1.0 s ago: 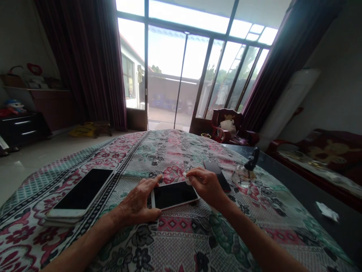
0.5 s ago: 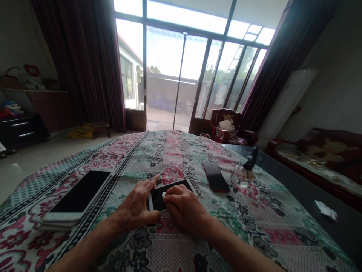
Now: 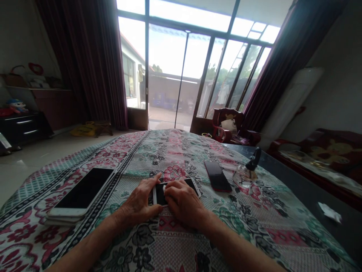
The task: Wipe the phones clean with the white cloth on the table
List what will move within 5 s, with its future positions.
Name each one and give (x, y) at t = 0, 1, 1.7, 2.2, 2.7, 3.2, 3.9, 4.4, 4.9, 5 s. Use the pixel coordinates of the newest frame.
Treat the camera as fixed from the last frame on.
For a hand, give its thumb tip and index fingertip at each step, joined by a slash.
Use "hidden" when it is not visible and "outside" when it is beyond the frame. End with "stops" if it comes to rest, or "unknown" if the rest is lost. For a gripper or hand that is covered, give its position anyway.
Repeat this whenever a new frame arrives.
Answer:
left hand: (157, 204)/(162, 174) (157, 200)/(158, 168) (156, 200)/(158, 169) (153, 200)/(158, 168) (153, 200)/(158, 169) stops
right hand: (168, 196)/(165, 198) (165, 187)/(159, 191) (164, 185)/(158, 189) (164, 186)/(157, 190) (165, 193)/(158, 197) (166, 203)/(159, 206) (162, 195)/(158, 201) (164, 197)/(160, 203) (164, 202)/(161, 208) (164, 203)/(161, 209)

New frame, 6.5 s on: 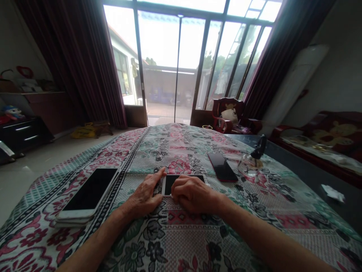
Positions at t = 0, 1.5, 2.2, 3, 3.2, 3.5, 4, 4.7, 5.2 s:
small white cloth: hidden hidden hidden (180, 192) (189, 189) (175, 194) (188, 187) (180, 195) (177, 195)
left hand: (159, 194)/(166, 167) (159, 193)/(166, 168) (159, 193)/(166, 168) (168, 194)/(167, 171) (167, 194)/(167, 171) (168, 194)/(168, 171) (168, 194)/(168, 171) (162, 198)/(165, 174) (169, 197)/(173, 168)
right hand: (182, 196)/(180, 204) (183, 197)/(179, 205) (184, 204)/(181, 212) (190, 192)/(187, 200) (198, 188)/(195, 196) (184, 196)/(181, 203) (196, 188)/(193, 195) (188, 198)/(185, 205) (186, 199)/(182, 206)

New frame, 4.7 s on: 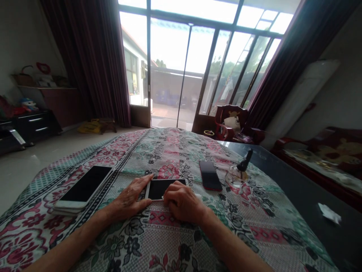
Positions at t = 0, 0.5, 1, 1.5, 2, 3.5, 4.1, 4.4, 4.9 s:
small white cloth: (163, 198) (160, 198) (170, 198) (169, 199) (168, 199) (171, 194) (173, 182) (173, 187) hidden
left hand: (148, 198)/(154, 176) (154, 198)/(161, 172) stops
right hand: (171, 202)/(167, 208) (168, 202)/(163, 208) (178, 202)/(173, 208) (177, 204)/(172, 210) (174, 204)/(171, 211) (177, 197)/(173, 204) (176, 186)/(172, 190) (176, 190)/(172, 195) (164, 191)/(162, 195)

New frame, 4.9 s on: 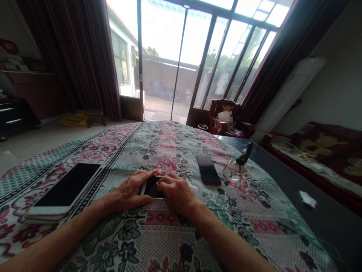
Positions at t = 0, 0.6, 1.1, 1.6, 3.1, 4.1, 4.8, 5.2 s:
small white cloth: hidden hidden (181, 192) (181, 192) (178, 198) (177, 204) (175, 205) (174, 206)
left hand: (150, 197)/(159, 171) (148, 189)/(156, 168) (161, 205)/(170, 173) (166, 209)/(180, 178) stops
right hand: (162, 189)/(159, 194) (190, 183)/(182, 186) (186, 193)/(182, 193) (186, 195)/(181, 194) (185, 202)/(178, 203) (185, 210)/(179, 213) (177, 203)/(173, 206) (182, 211)/(175, 214)

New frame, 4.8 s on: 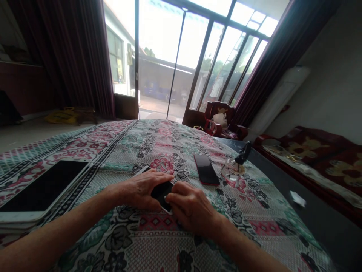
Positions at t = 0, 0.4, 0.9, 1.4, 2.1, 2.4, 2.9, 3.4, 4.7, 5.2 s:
small white cloth: (172, 207) (171, 207) (169, 207) (168, 208) (175, 204) (175, 203) (170, 207) (174, 199) (178, 187) (182, 189)
right hand: (174, 204)/(170, 208) (180, 213)/(172, 217) (178, 212)/(171, 217) (177, 212)/(171, 218) (183, 209)/(175, 212) (182, 210)/(174, 214) (180, 211)/(173, 216) (181, 202)/(175, 206) (183, 189)/(177, 190) (188, 194)/(186, 198)

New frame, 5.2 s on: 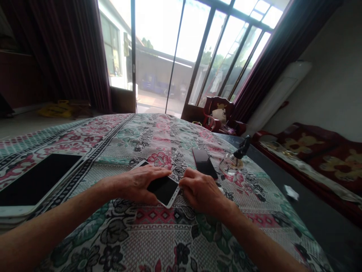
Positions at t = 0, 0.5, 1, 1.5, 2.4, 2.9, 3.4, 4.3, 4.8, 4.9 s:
white smartphone: (155, 183) (155, 182) (152, 185) (154, 176) (137, 192) (153, 198) (157, 201) (152, 180) (154, 175) (154, 176)
small white cloth: (179, 184) (182, 180) (182, 183) (184, 177) (183, 179) (184, 177) (184, 176) (182, 178) (184, 169) (183, 169)
left hand: (158, 203)/(172, 173) (158, 203)/(172, 172) (160, 204)/(176, 173) (159, 187)/(173, 159) (141, 162)/(144, 149) (131, 190)/(156, 161) (149, 219)/(177, 188) (159, 192)/(173, 165) (158, 185)/(172, 158) (159, 186)/(173, 159)
right hand: (186, 188)/(184, 193) (187, 180)/(182, 182) (188, 188)/(183, 186) (188, 180)/(183, 180) (186, 181)/(182, 182) (188, 179)/(183, 180) (188, 178)/(184, 179) (187, 182)/(181, 180) (185, 175)/(182, 173) (187, 174)/(182, 171)

